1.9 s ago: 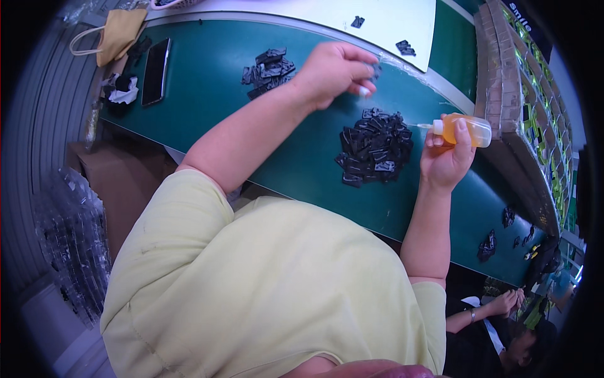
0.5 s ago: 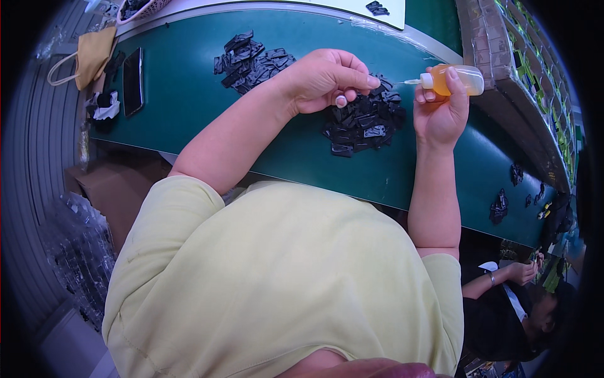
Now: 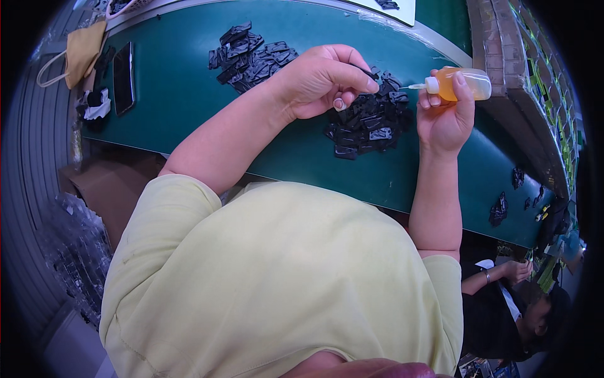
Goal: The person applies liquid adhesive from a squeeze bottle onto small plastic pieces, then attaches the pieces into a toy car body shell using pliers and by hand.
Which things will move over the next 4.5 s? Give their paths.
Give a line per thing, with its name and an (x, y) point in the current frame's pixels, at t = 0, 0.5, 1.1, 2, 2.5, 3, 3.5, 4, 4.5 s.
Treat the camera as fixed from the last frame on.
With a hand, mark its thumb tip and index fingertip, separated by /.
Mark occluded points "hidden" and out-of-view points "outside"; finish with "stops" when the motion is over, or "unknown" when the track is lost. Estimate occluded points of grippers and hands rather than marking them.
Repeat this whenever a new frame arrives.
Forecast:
squeeze bottle of amber glue: (460, 84) (459, 85) (454, 89) (463, 88) (459, 90) (447, 89) (446, 89) (458, 92) (447, 91)
small black plastic piece: (370, 75) (365, 61) (352, 67) (369, 60) (382, 81) (383, 85) (383, 86) (381, 82) (380, 81)
left hand: (375, 82)/(363, 74) (362, 69)/(375, 67) (353, 62)/(355, 63) (369, 64)/(371, 57) (379, 87)/(380, 71) (378, 91)/(379, 77) (381, 92)/(380, 78) (380, 87)/(378, 75) (380, 86)/(377, 74)
right hand: (460, 78)/(453, 72) (456, 77)/(450, 72) (452, 81)/(448, 76) (464, 80)/(455, 76) (448, 79)/(449, 72) (430, 78)/(439, 73) (427, 78)/(435, 71) (446, 84)/(447, 77) (432, 85)/(437, 77)

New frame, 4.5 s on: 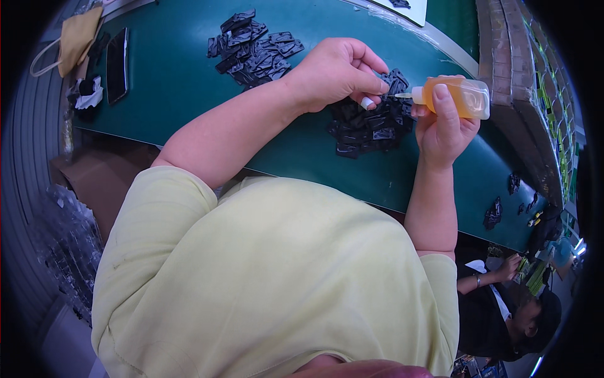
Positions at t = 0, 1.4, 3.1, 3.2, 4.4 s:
squeeze bottle of amber glue: (455, 97) (473, 87) (465, 81) (463, 82) (470, 99)
small black plastic piece: (386, 80) outside hidden hidden hidden
small black plastic piece: hidden hidden (251, 12) (251, 12) (372, 79)
left hand: (386, 85)/(383, 73) outside (252, 18)/(243, 11) (251, 18)/(243, 12) (375, 87)/(375, 72)
right hand: (441, 90)/(446, 82) (477, 80)/(470, 79) (468, 70)/(459, 69) (467, 70)/(458, 70) (463, 91)/(461, 78)

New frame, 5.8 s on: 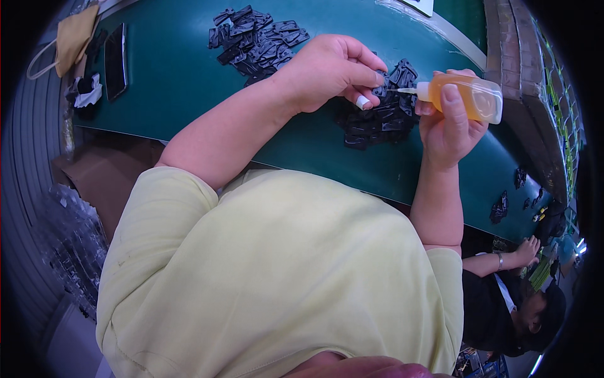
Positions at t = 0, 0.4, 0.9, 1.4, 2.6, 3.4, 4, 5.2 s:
squeeze bottle of amber glue: (463, 97) (453, 97) (458, 88) (479, 80) (477, 81) (467, 73) (468, 93) (472, 100)
small black plastic piece: (381, 82) (380, 84) (387, 76) (380, 66) outside stops
small black plastic piece: hidden hidden hidden hidden hidden (374, 62) (383, 73) (385, 80)
left hand: (382, 77)/(381, 70) (382, 79)/(382, 72) (384, 77)/(383, 70) (374, 59)/(376, 49) (327, 17)/(324, 11) (372, 54)/(362, 46) (384, 76)/(387, 67) (388, 76)/(390, 69)
right hand: (449, 89)/(460, 73) (433, 91)/(446, 72) (436, 82)/(446, 68) (483, 71)/(473, 68) (480, 71)/(471, 67) (469, 62)/(461, 59) (455, 80)/(460, 70) (460, 91)/(463, 79)

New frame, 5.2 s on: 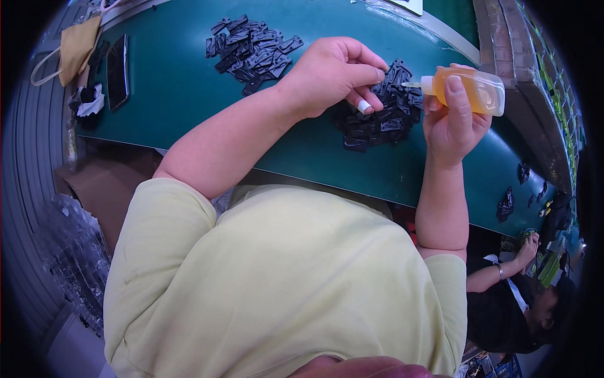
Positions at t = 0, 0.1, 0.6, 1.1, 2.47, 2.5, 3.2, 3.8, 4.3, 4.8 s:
squeeze bottle of amber glue: (467, 90) (460, 91) (451, 90) (448, 90) (476, 78) (475, 78) (479, 76) (466, 66) (467, 67) (467, 80)
small black plastic piece: hidden hidden hidden hidden hidden hidden hidden (209, 17) (352, 69) (371, 75)
left hand: (383, 75)/(384, 70) (383, 75)/(384, 70) (384, 75)/(385, 71) (384, 76)/(385, 72) outside outside outside (211, 8)/(205, 12) (359, 57)/(349, 52) (373, 84)/(372, 76)
right hand: (455, 81)/(457, 70) (447, 82)/(450, 70) (433, 85)/(438, 71) (429, 84)/(434, 70) (480, 70)/(472, 66) (479, 69)/(471, 66) (484, 67)/(473, 62) (464, 55)/(460, 53) (465, 57)/(459, 55) (460, 70)/(454, 60)

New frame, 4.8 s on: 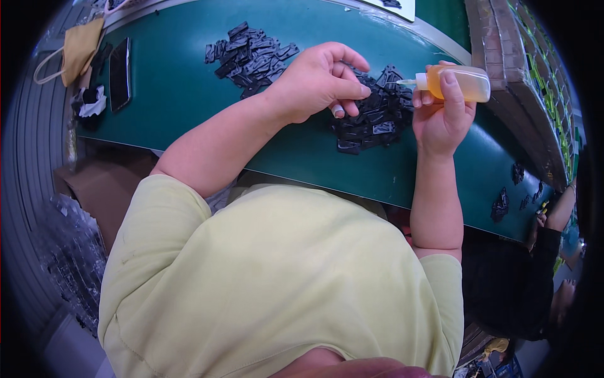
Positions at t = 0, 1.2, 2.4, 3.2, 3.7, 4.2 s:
squeeze bottle of amber glue: (456, 83) (443, 87) (442, 75) (459, 78) stops
small black plastic piece: (363, 80) (368, 92) (365, 87) hidden hidden hidden
left hand: (366, 89)/(365, 81) (370, 90)/(372, 84) (369, 83)/(369, 81) outside (352, 67)/(348, 54) (363, 73)/(368, 61)
right hand: (449, 74)/(443, 64) (425, 78)/(430, 72) (423, 73)/(425, 66) (462, 70)/(451, 65) (456, 68)/(451, 65) (446, 71)/(444, 64)

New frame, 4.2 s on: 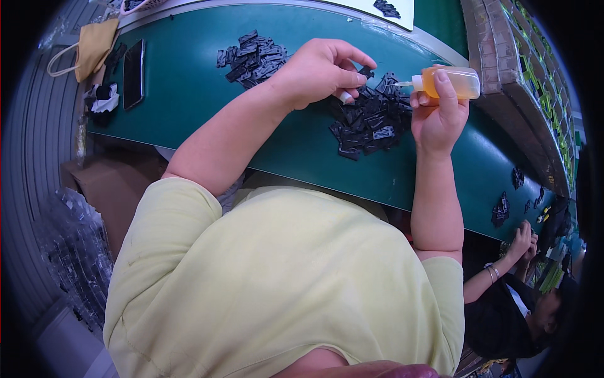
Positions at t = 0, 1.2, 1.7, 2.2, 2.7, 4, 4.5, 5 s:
squeeze bottle of amber glue: (449, 82) (423, 79) (425, 85) (420, 85) (455, 79) (453, 80) (427, 75) (430, 76)
small black plastic piece: (365, 73) (359, 88) (358, 87) (358, 89) (361, 68) hidden hidden hidden
left hand: (363, 79)/(368, 68) (368, 89)/(367, 82) (367, 85)/(365, 79) (366, 86)/(364, 82) (366, 68)/(366, 63) (366, 75)/(366, 65) (371, 82)/(371, 75) (371, 83)/(371, 75)
right hand: (441, 74)/(439, 69) (403, 73)/(412, 68) (411, 82)/(415, 74) (401, 84)/(407, 75) (456, 71)/(447, 68) (447, 71)/(447, 69) (408, 69)/(417, 63) (411, 67)/(419, 63)

